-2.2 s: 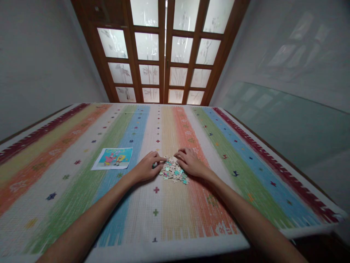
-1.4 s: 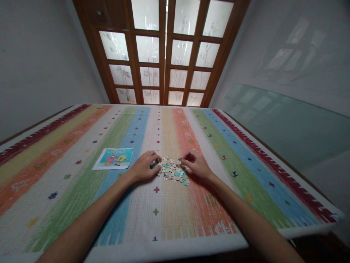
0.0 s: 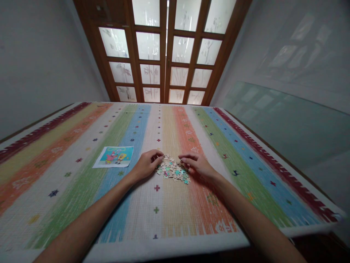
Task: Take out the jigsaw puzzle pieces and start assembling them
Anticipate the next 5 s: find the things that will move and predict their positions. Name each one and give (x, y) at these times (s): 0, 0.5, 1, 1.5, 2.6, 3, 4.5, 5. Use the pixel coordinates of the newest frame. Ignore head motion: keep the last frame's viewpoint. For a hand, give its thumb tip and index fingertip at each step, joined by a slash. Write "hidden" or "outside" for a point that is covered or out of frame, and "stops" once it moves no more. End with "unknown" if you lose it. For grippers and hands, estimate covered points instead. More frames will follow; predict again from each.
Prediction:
pile of jigsaw puzzle pieces: (173, 170) (174, 170) (173, 169) (171, 169) (164, 167) (165, 167) (169, 169) (168, 167)
left hand: (162, 157)/(164, 158) (173, 168)/(174, 168) (172, 168)/(172, 171) (165, 162)/(167, 164) (153, 167)/(160, 162) (155, 166)/(161, 164) (156, 161)/(164, 157) (166, 172)/(166, 168)
right hand: (181, 160)/(178, 158) (175, 170)/(177, 165) (172, 172)/(174, 169) (177, 166)/(175, 167) (171, 175)/(167, 164) (175, 170)/(167, 163) (180, 173)/(174, 172) (173, 176)/(168, 171)

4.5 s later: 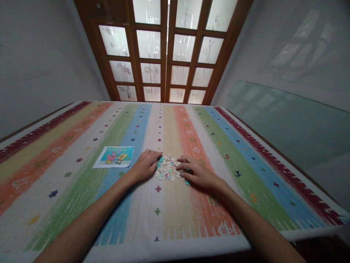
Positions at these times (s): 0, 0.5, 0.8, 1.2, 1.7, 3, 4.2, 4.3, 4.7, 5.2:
pile of jigsaw puzzle pieces: (170, 169) (169, 168) (169, 168) (174, 169) (176, 171) (187, 171) (180, 170) (180, 171) (181, 172) (185, 173)
left hand: (157, 161)/(165, 157) (167, 173)/(168, 169) (167, 174)/(167, 171) (166, 168)/(165, 170) (175, 187)/(169, 154) (191, 171)/(190, 167) (179, 165)/(182, 161) (178, 163)/(181, 162) (178, 168)/(183, 165) (183, 177)/(185, 168)
right hand: (181, 174)/(175, 172) (174, 177)/(169, 171) (174, 175)/(170, 172) (183, 166)/(178, 164) (193, 180)/(185, 164) (193, 154)/(189, 155) (182, 166)/(177, 159) (183, 163)/(178, 159) (188, 162)/(184, 162) (189, 175)/(186, 170)

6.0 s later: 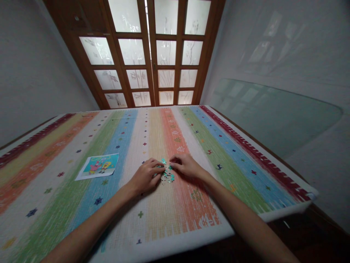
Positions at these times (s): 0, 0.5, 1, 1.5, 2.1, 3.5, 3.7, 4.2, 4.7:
pile of jigsaw puzzle pieces: (167, 172) (165, 173) (167, 171) (166, 172) (164, 173) (161, 172) stops
left hand: (161, 173)/(167, 173) (163, 184)/(163, 163) (164, 179)/(166, 174) (162, 178)/(167, 179) (159, 176)/(163, 177) (156, 176)/(159, 175) (156, 175)/(159, 175) (156, 173)/(161, 173) (153, 169)/(156, 171)
right hand: (170, 165)/(167, 165) (179, 169)/(174, 163) (176, 167)/(174, 169) (173, 176)/(172, 176) (172, 173)/(167, 174) (166, 168)/(166, 170) (165, 173)/(163, 173) (160, 172)/(160, 174) (165, 170)/(164, 172)

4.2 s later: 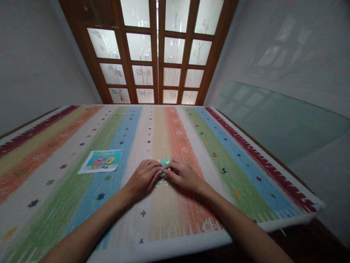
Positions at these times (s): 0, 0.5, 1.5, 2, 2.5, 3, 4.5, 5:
pile of jigsaw puzzle pieces: (164, 171) (163, 172) (162, 172) (165, 173) (170, 173) (175, 174) (175, 163) hidden
left hand: (160, 173)/(165, 172) (157, 167)/(160, 170) (154, 176)/(157, 179) (155, 179)/(162, 175) (168, 189)/(167, 162) (182, 189)/(183, 164) (178, 171)/(185, 163) (163, 161)/(168, 155)
right hand: (165, 171)/(164, 174) (170, 170)/(168, 171) (171, 174)/(168, 173) (173, 168)/(170, 166) (190, 153)/(184, 156) (192, 152)/(186, 155) (188, 156)/(183, 159) (188, 156)/(184, 159)

